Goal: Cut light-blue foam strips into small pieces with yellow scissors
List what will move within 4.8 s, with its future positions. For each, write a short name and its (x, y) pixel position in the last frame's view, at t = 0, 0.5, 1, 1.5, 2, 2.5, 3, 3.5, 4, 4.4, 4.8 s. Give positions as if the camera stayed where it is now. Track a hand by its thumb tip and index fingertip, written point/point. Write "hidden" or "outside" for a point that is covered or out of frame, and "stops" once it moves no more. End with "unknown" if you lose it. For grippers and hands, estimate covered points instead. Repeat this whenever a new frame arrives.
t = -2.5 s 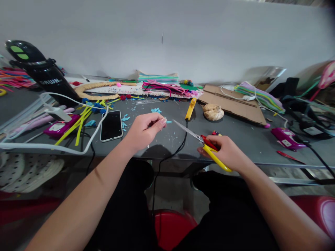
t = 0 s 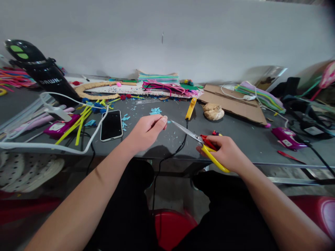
small light-blue foam strip: (169, 122) (169, 122) (170, 122) (170, 123) (171, 122) (170, 121) (170, 122) (170, 122) (170, 122) (159, 120) (150, 113)
left hand: (167, 119)/(161, 131) (167, 119)/(159, 131) (168, 119)/(162, 132) (168, 121)/(164, 130) (169, 122)/(165, 130) (168, 121)/(166, 129) (167, 121)/(164, 129) (169, 121)/(166, 129) (169, 121)/(165, 129) (158, 118)/(155, 128) (151, 113)/(149, 120)
right hand: (198, 150)/(210, 152) (199, 150)/(210, 153) (199, 150)/(210, 154) (199, 152)/(210, 153) (199, 150)/(210, 153) (199, 151)/(208, 154) (197, 153)/(209, 154) (197, 151)/(208, 154) (198, 149)/(212, 151) (203, 148)/(207, 148) (201, 145)/(205, 145)

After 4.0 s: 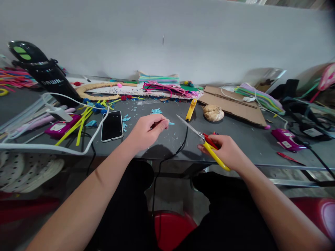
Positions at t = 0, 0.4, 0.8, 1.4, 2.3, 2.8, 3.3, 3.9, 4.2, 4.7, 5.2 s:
yellow and red handled scissors: (203, 137) (196, 138) (194, 139) (201, 129) (199, 132) (198, 131) (199, 131) (191, 124) (179, 109) (178, 116) (186, 108)
small light-blue foam strip: (171, 123) (160, 121) (151, 114) hidden hidden hidden hidden hidden hidden hidden hidden
small light-blue foam strip: hidden hidden hidden hidden hidden hidden hidden (139, 115) (141, 111) (135, 107) (160, 96)
left hand: (169, 122)/(166, 130) (159, 119)/(155, 129) (151, 114)/(149, 121) (143, 114)/(139, 125) (118, 125)/(121, 122) (129, 117)/(128, 118) (137, 115)/(138, 115) (137, 115)/(142, 114) (138, 108)/(142, 107) (133, 107)/(135, 110) (158, 96)/(158, 101)
right hand: (198, 150)/(213, 152) (203, 149)/(208, 149) (201, 146)/(205, 146) (199, 137)/(204, 137) (197, 142)/(202, 138) (197, 139)/(201, 138) (197, 139)/(202, 138) (192, 133)/(195, 131) (178, 117)/(184, 115) (180, 122)/(181, 115) (184, 116)/(189, 112)

